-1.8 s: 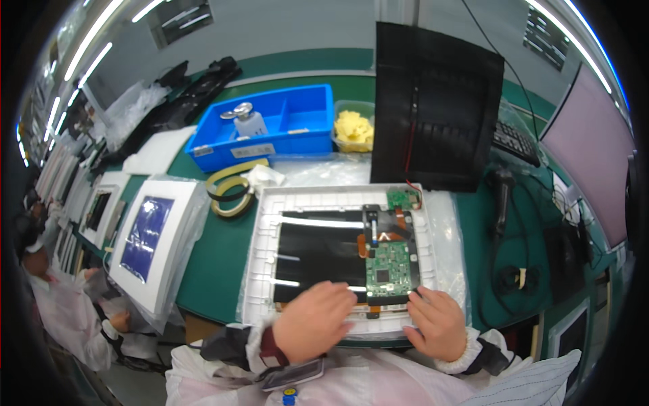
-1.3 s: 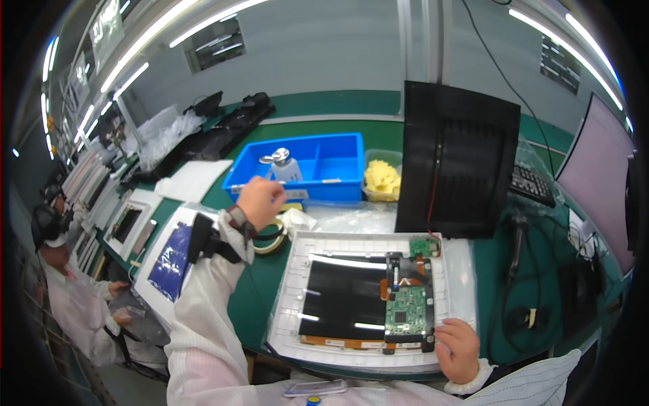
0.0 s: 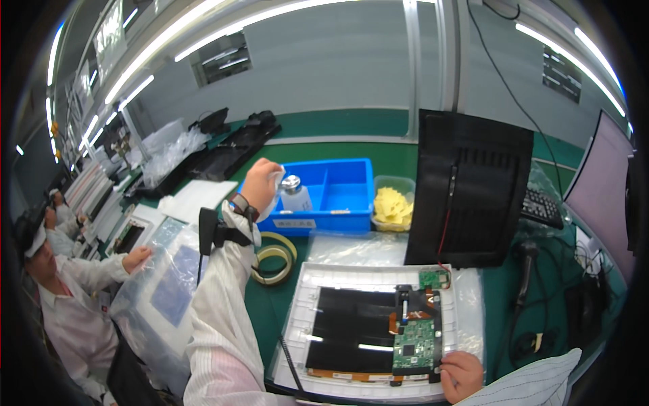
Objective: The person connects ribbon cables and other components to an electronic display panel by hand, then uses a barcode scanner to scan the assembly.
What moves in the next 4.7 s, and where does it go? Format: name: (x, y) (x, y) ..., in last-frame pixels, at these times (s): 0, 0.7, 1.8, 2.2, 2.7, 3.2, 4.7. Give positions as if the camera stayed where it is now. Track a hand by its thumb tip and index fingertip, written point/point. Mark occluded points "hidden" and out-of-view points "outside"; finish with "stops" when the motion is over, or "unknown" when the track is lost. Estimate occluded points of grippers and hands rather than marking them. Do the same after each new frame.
white wiping cloth: (274, 190) (290, 186) (261, 207) (297, 334) (317, 343) (301, 345) (323, 367)
left hand: (275, 174)/(277, 167) (287, 187)/(289, 184) (256, 189)/(263, 180) (275, 338)/(295, 332) (302, 354)/(317, 346) (307, 369)/(320, 361) (297, 378)/(324, 376)
right hand: (443, 374)/(445, 368) (443, 374)/(445, 369) (437, 375)/(438, 366) (356, 391)/(348, 376) (356, 392)/(346, 381) (356, 395)/(347, 383) (356, 398)/(347, 385)

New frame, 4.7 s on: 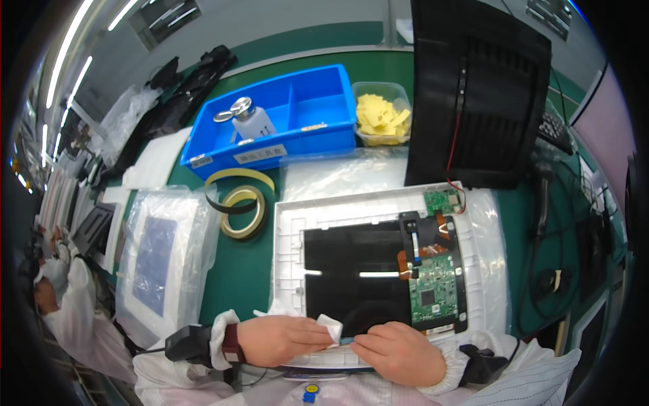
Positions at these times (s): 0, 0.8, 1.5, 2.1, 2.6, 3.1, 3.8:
white wiping cloth: (326, 327) (332, 326) (331, 325) (361, 245) (362, 317) (392, 292) (369, 224)
left hand: (299, 349)/(329, 341) (309, 355)/(339, 338) (304, 346)/(333, 341) (345, 279)/(366, 240) (337, 351)/(362, 335) (364, 339)/(393, 297) (356, 249)/(373, 229)
right hand: (370, 362)/(357, 349) (368, 364)/(355, 349) (369, 366)/(366, 354) (379, 365)/(374, 354) stops

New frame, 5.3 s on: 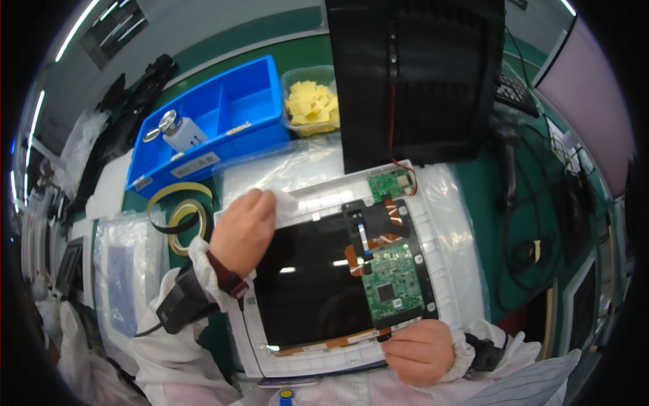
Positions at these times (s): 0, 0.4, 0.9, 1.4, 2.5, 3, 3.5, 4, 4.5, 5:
white wiping cloth: (283, 204) (290, 270) (347, 297) (321, 214) (282, 310) (212, 187) (230, 142) (234, 152) stops
left hand: (267, 221)/(271, 212) (268, 289)/(285, 271) (324, 324)/(343, 297) (301, 231)/(309, 221) (261, 327)/(278, 314) (204, 192)/(213, 179) (224, 118)/(228, 108) (226, 139)/(219, 120) (243, 397)/(239, 401) (397, 355)/(420, 335)
right hand: (393, 362)/(392, 356) (396, 357)/(389, 354) (396, 357)/(388, 354) (393, 359)/(387, 356) (396, 357)/(390, 354) (395, 358)/(391, 354) (391, 355)/(389, 352) (400, 358)/(394, 356) (527, 284)/(524, 281) (527, 167)/(520, 160)

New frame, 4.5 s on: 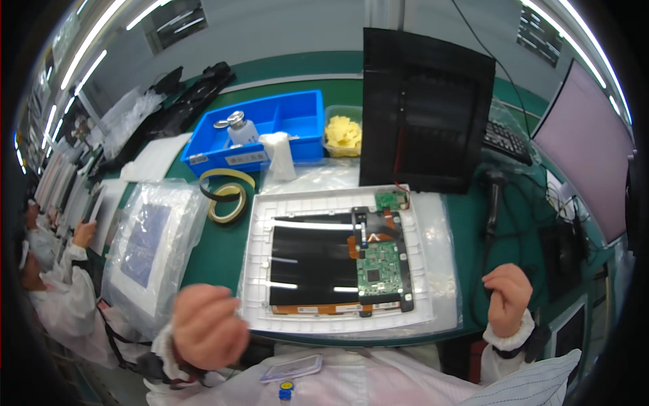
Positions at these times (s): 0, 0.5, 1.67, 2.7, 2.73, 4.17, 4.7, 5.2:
left hand: (236, 324)/(232, 323) (373, 343)/(396, 326) (379, 340)/(397, 316) (337, 177)/(335, 167) (341, 188)/(340, 178) (361, 228)/(362, 226) stops
right hand: (495, 290)/(491, 285) (512, 204)/(507, 198) (491, 187)/(492, 194) (364, 231)/(381, 225) (362, 233)/(380, 226) (370, 229)/(368, 226) stops

